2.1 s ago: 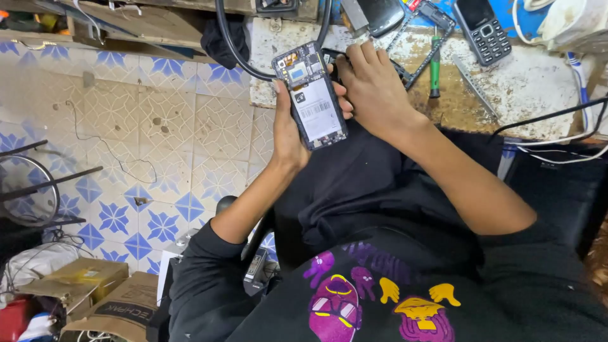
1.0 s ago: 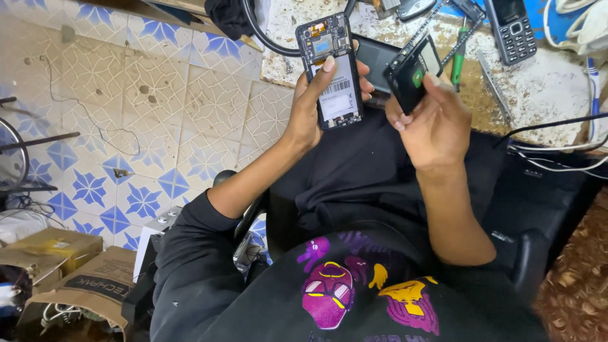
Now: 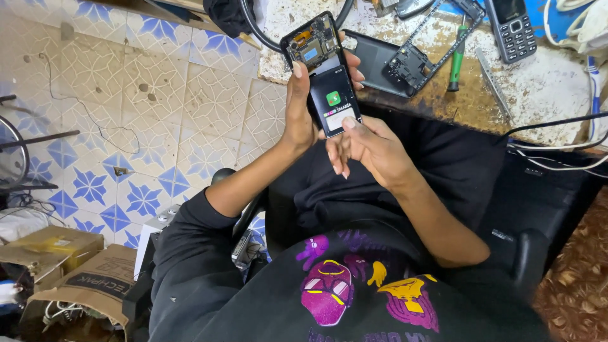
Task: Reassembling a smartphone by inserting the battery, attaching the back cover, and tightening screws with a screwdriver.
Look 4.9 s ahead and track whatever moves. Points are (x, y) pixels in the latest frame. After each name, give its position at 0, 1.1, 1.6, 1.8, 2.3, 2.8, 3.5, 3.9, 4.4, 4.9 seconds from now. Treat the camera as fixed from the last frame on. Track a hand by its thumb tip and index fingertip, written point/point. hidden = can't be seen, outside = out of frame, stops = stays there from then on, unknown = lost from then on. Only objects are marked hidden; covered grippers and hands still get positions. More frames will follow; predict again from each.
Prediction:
opened black smartphone: (322, 74) (324, 84) (335, 98) (333, 97) (328, 92) (331, 84) (346, 84) (360, 127) (380, 138) (388, 132)
black battery with green logo: (334, 101) (333, 105) (338, 114) (336, 114) (337, 112) (338, 104) (355, 105) (379, 132) (395, 128) (394, 121)
left hand: (296, 66)/(341, 40) (343, 92)/(356, 56) (356, 110)/(372, 80) (351, 105)/(369, 79) (346, 103)/(362, 62) (357, 92)/(369, 85) (362, 115)/(386, 67) (364, 185)/(390, 107) (385, 140)/(387, 123) (391, 135)/(381, 120)
right hand: (346, 122)/(325, 137) (349, 123)/(365, 112) (349, 136)/(355, 114) (348, 136)/(354, 113) (348, 137)/(355, 121) (346, 131)/(345, 100) (375, 115)/(357, 105) (393, 118)/(380, 116) (420, 96)/(403, 84) (419, 100)/(415, 84)

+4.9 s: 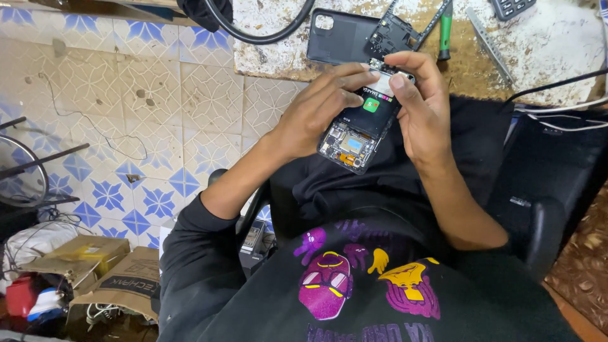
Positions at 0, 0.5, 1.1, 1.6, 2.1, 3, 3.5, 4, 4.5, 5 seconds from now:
opened black smartphone: (367, 117) (384, 122) (384, 123) (383, 125) (381, 119) (370, 104) (373, 106) (373, 104) (373, 111) (372, 112)
black battery with green logo: (372, 105) (390, 108) (387, 110) (385, 112) (383, 107) (368, 92) (372, 94) (372, 92) (369, 98) (366, 100)
left hand: (370, 120)/(357, 106) (374, 183)/(396, 92) (373, 185)/(398, 97) (376, 180)/(396, 99) (378, 177)/(395, 95) (370, 164)/(378, 79) (366, 164)/(383, 88) (370, 160)/(383, 92) (364, 174)/(376, 92) (359, 182)/(371, 91)
right hand: (396, 78)/(392, 60) (401, 75)/(396, 66) (400, 74)/(396, 64) (400, 73)/(394, 67) (415, 65)/(393, 61) (389, 115)/(376, 68) (388, 120)/(373, 74) (384, 131)/(373, 75) (384, 136)/(382, 77) (382, 143)/(386, 75)

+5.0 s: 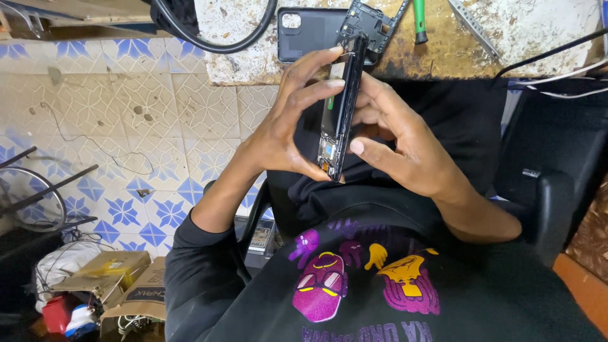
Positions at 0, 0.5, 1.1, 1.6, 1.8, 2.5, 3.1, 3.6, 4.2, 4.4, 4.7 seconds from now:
opened black smartphone: (342, 110) (346, 111) (348, 106) (347, 104) (346, 104) (345, 103) (344, 102) (345, 102) (346, 104) (345, 108) (333, 99)
left hand: (342, 182)/(338, 89) (343, 177)/(347, 92) (347, 168)/(354, 93) (345, 166)/(353, 91) (346, 164)/(352, 90) (346, 164)/(351, 89) (344, 164)/(350, 88) (346, 164)/(350, 87) (343, 167)/(350, 85) (345, 175)/(347, 86) (329, 180)/(332, 73)
right hand: (353, 143)/(351, 70) (362, 127)/(346, 71) (363, 123)/(345, 72) (362, 125)/(345, 73) (363, 122)/(346, 70) (364, 121)/(344, 69) (362, 118)/(342, 69) (362, 120)/(343, 68) (363, 121)/(343, 72) (365, 118)/(347, 73) (370, 115)/(349, 72)

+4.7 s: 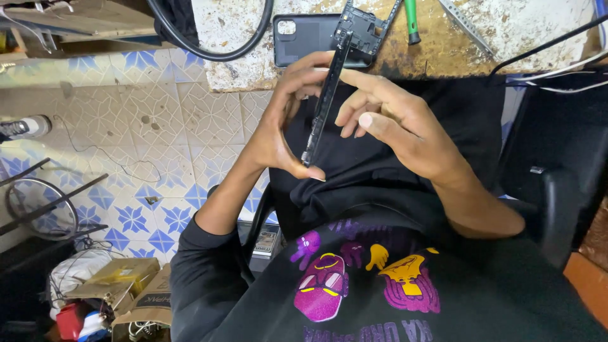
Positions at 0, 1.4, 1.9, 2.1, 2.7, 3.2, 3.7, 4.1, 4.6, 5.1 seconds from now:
opened black smartphone: (326, 101) (293, 79) (294, 77) (295, 79) (296, 80) (305, 96) (310, 99) (317, 102) (320, 105) (323, 105)
left hand: (326, 179)/(324, 75) (259, 136)/(295, 44) (259, 131)/(294, 43) (262, 132)/(297, 43) (258, 133)/(291, 53) (242, 128)/(297, 68) (241, 125)/(304, 72) (251, 134)/(316, 69) (252, 136)/(319, 68) (256, 140)/(325, 68)
right hand: (363, 114)/(341, 74) (339, 164)/(343, 171) (340, 150)/(344, 157) (341, 150)/(344, 157) (339, 150)/(340, 158) stops

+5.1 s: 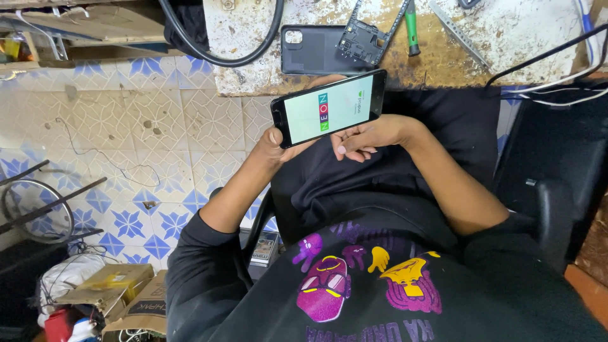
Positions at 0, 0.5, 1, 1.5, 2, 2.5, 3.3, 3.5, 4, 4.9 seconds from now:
opened black smartphone: (329, 108) (329, 109) (329, 109) (331, 110) (327, 110) (329, 114) (342, 127) (344, 130) (349, 99) (299, 100)
left hand: (264, 140)/(331, 74) (266, 142)/(335, 73) (266, 143)/(337, 73) (266, 146)/(338, 74) (267, 151)/(338, 74) (283, 144)/(343, 84) (288, 164)/(357, 91) (288, 170)/(362, 92) (264, 91)/(344, 63) (280, 93)/(307, 64)
right hand: (338, 153)/(340, 160) (338, 153)/(339, 159) (337, 152)/(339, 159) (338, 152)/(340, 159) (353, 143)/(365, 154) (385, 104)/(389, 76) (370, 111)/(362, 98) (369, 115)/(360, 107) (379, 98)/(372, 80) (322, 127)/(314, 99)

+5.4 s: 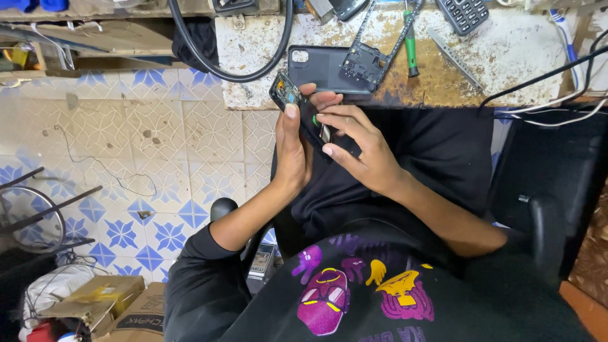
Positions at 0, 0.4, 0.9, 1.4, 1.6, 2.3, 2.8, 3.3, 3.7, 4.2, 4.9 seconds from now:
opened black smartphone: (302, 114) (304, 113) (306, 114) (298, 117) (296, 114) (301, 113) (294, 112) (295, 109) (284, 107) (283, 109) (283, 114)
black battery with green logo: (317, 123) (318, 128) (330, 126) (477, 52) (501, 46) (491, 44) stops
black plastic phone midframe: (380, 37) (380, 37) (380, 37) (380, 37) (380, 37) (380, 37) (387, 33) (396, 64) (325, 81) (278, 98) (279, 100)
left hand: (291, 108)/(311, 86) (305, 111)/(311, 85) (299, 110)/(324, 89) (271, 102)/(320, 81) (266, 100)/(318, 76) (260, 98)/(323, 71) (254, 98)/(313, 70) (252, 94)/(314, 64) (243, 100)/(298, 63) (240, 94)/(285, 71) (265, 89)/(290, 73)
right hand: (323, 146)/(317, 117) (325, 146)/(322, 116) (341, 131)/(338, 116) (490, 56)/(514, 24) (515, 50)/(530, 29) (442, 59)/(441, 44) (402, 43)/(396, 47) (428, 71)/(408, 63) (359, 74)/(350, 46) (291, 81)/(277, 66) (295, 86)/(279, 74)

